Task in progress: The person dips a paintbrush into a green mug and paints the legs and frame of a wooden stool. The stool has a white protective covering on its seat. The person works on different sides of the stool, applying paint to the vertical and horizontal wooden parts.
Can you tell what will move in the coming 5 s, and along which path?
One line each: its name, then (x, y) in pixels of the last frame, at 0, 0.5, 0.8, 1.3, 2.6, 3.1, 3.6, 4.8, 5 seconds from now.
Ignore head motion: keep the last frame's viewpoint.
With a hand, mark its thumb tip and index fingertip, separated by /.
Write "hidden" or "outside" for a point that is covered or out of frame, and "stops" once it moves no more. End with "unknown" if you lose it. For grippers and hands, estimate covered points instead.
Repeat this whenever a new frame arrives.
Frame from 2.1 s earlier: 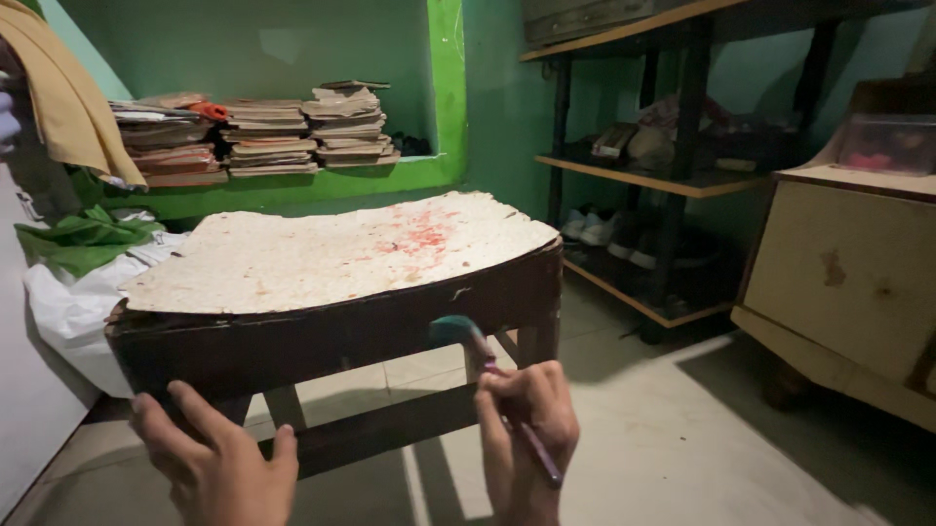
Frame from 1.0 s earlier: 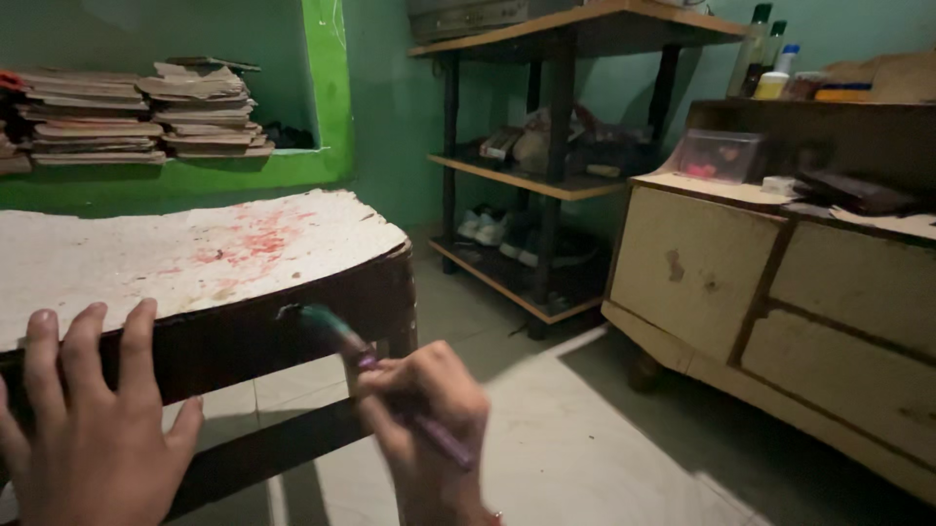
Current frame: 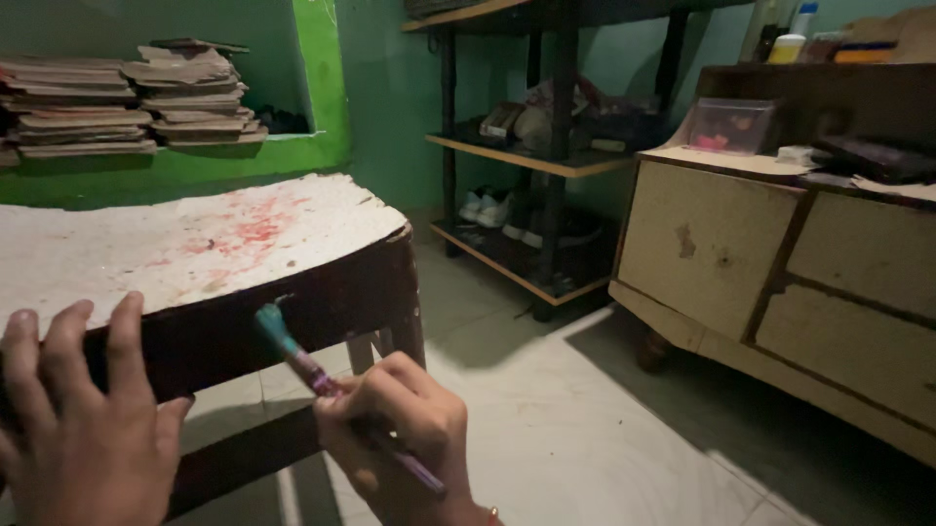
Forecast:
purple paintbrush with teal bristles: (342, 400) (512, 302) (447, 350) (383, 406) (440, 402) (465, 409) (453, 412) (463, 368) (453, 384)
left hand: (184, 411)/(126, 310) (178, 416)/(123, 312) (167, 421)/(115, 317) (185, 396)/(120, 310) (134, 425)/(101, 321) (136, 419)/(104, 342) (211, 398)/(135, 310) (283, 379)/(270, 288) (286, 379)/(270, 288)
right hand: (321, 404)/(347, 412) (493, 301)/(503, 307) (425, 345)/(441, 351) (367, 400)/(392, 410) (421, 398)/(440, 407) (456, 427)/(472, 430) (447, 443)/(457, 437) (448, 382)/(456, 377) (445, 403)/(451, 395)

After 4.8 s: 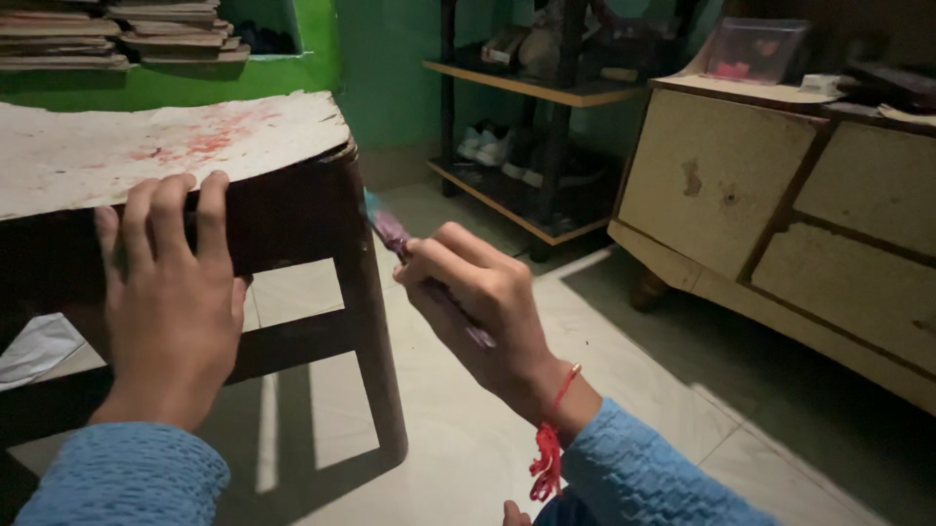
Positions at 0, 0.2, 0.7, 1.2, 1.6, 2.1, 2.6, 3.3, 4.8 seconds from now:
purple paintbrush with teal bristles: (423, 269) (411, 286) (424, 359) (409, 271) (392, 370) (402, 399) (438, 358) (427, 447) (429, 425)
left hand: (244, 285)/(217, 181) (247, 285)/(216, 181) (242, 281)/(216, 181) (245, 282)/(216, 181) (231, 272)/(215, 175) (227, 276)/(212, 177) (228, 289)/(226, 197) (224, 280)/(222, 207) (386, 309)/(350, 246)
right hand: (406, 284)/(413, 278) (402, 306)/(408, 296) (428, 377)/(413, 370) (403, 295)/(413, 291) (392, 392)/(389, 381) (404, 422)/(399, 411) (430, 385)/(436, 378) (441, 466)/(420, 459) (421, 443)/(419, 428)

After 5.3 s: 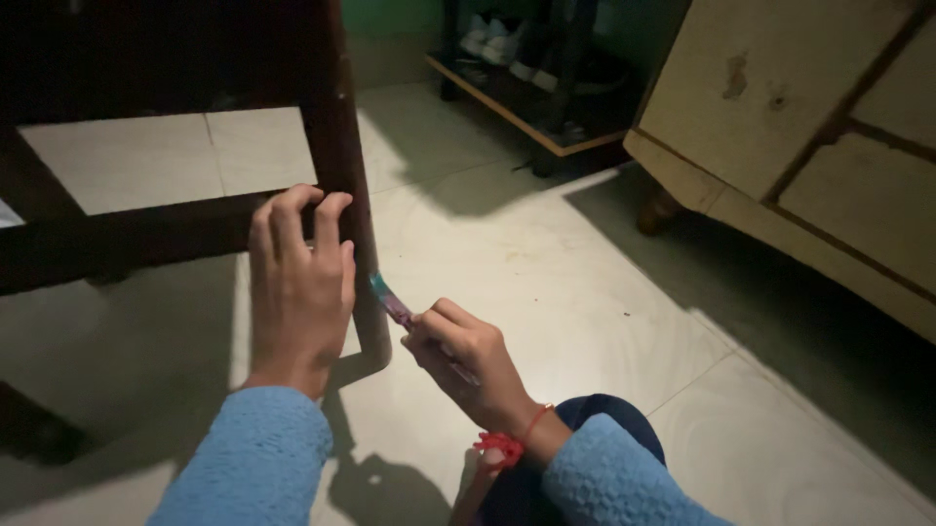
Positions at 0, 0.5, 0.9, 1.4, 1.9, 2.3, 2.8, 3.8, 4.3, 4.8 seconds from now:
purple paintbrush with teal bristles: (418, 330) (414, 347) (414, 318) (404, 354) (417, 354) (408, 381) (418, 329) (409, 375) (430, 376) (418, 398)
left hand: (353, 250)/(339, 200) (354, 259)/(332, 226) (331, 277)/(334, 235) (344, 271)/(339, 230) (356, 277)/(343, 253) (336, 272)/(340, 240) (318, 287)/(340, 234) (325, 278)/(344, 236) stops
right hand: (412, 350)/(412, 339) (403, 368)/(406, 355) (407, 348)/(414, 340) (416, 380)/(405, 371) (430, 377)/(412, 366) (412, 398)/(393, 382) (411, 356)/(416, 351) (409, 387)/(398, 374) (416, 376)/(423, 368) (403, 400)/(411, 397)

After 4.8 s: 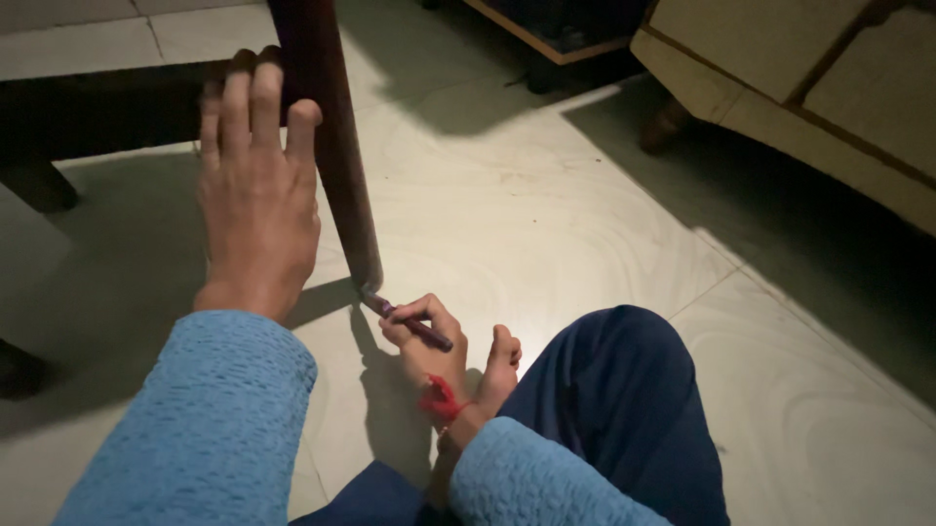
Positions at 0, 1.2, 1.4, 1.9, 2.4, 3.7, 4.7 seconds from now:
purple paintbrush with teal bristles: (402, 319) (409, 307) (394, 313) (413, 304) (429, 272) (372, 295) (300, 292)
left hand: (280, 180)/(302, 119) (280, 181)/(305, 112) (286, 183)/(306, 114) (273, 186)/(306, 113) (271, 187)/(303, 113) (295, 227)/(305, 142) (291, 260)/(293, 240)
right hand: (385, 321)/(395, 318) (387, 307)/(401, 308) (378, 310)/(393, 311) (398, 304)/(408, 310) (410, 280)/(420, 284) (371, 315)/(347, 295) (297, 310)/(276, 302)

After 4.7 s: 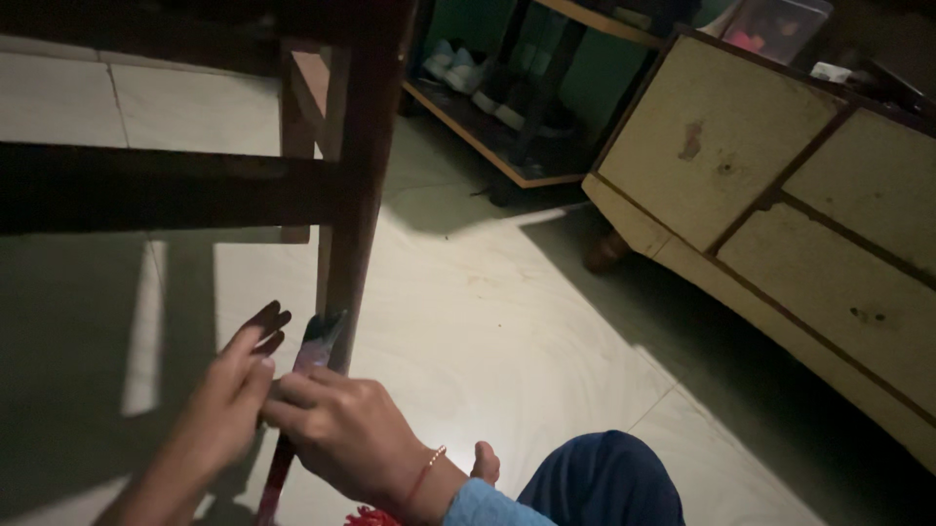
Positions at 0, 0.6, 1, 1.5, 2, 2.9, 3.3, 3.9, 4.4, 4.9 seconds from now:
purple paintbrush with teal bristles: (297, 402) (316, 412) (327, 440) (394, 369) (452, 352) (465, 306) (446, 354) (450, 337) (449, 341) (444, 348)
left hand: (271, 355)/(273, 332) (257, 374)/(282, 298) (283, 372)/(311, 326) (311, 362)/(310, 307) (359, 315)/(341, 232) (341, 338)/(315, 275) (342, 340)/(324, 266) (352, 345)/(321, 267) (349, 346)/(308, 269) (342, 353)/(321, 266)
right hand: (291, 423)/(269, 414) (305, 426)/(285, 410) (315, 463)/(306, 453) (382, 368)/(382, 358) (437, 365)/(449, 361) (480, 298)/(472, 304) (447, 345)/(441, 352) (464, 328)/(455, 334) (456, 328)/(449, 330) (448, 336)/(443, 336)

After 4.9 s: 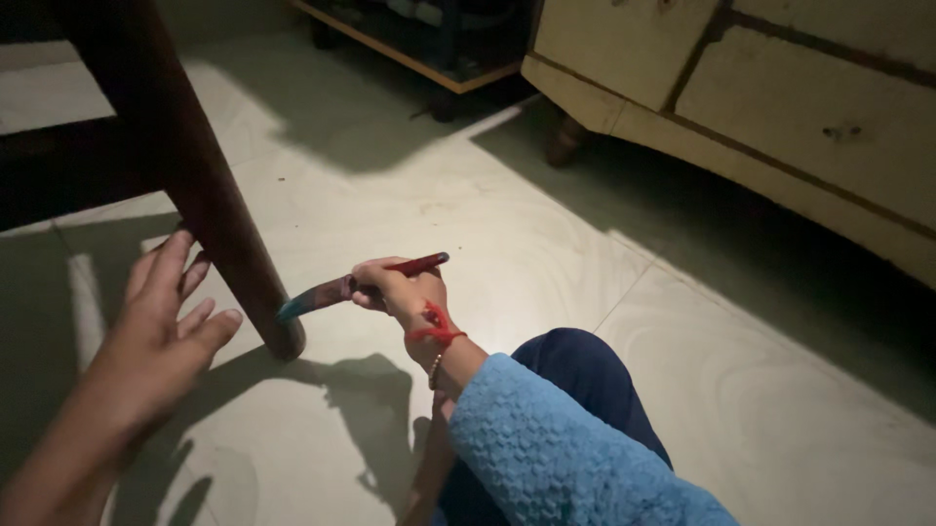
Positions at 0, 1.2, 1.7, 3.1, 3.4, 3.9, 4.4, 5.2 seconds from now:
purple paintbrush with teal bristles: (363, 282) (128, 130) hidden hidden outside outside hidden hidden
left hand: (230, 317)/(182, 233) (51, 279)/outside unknown
right hand: (362, 269)/(359, 270) (102, 156)/(78, 98) unknown

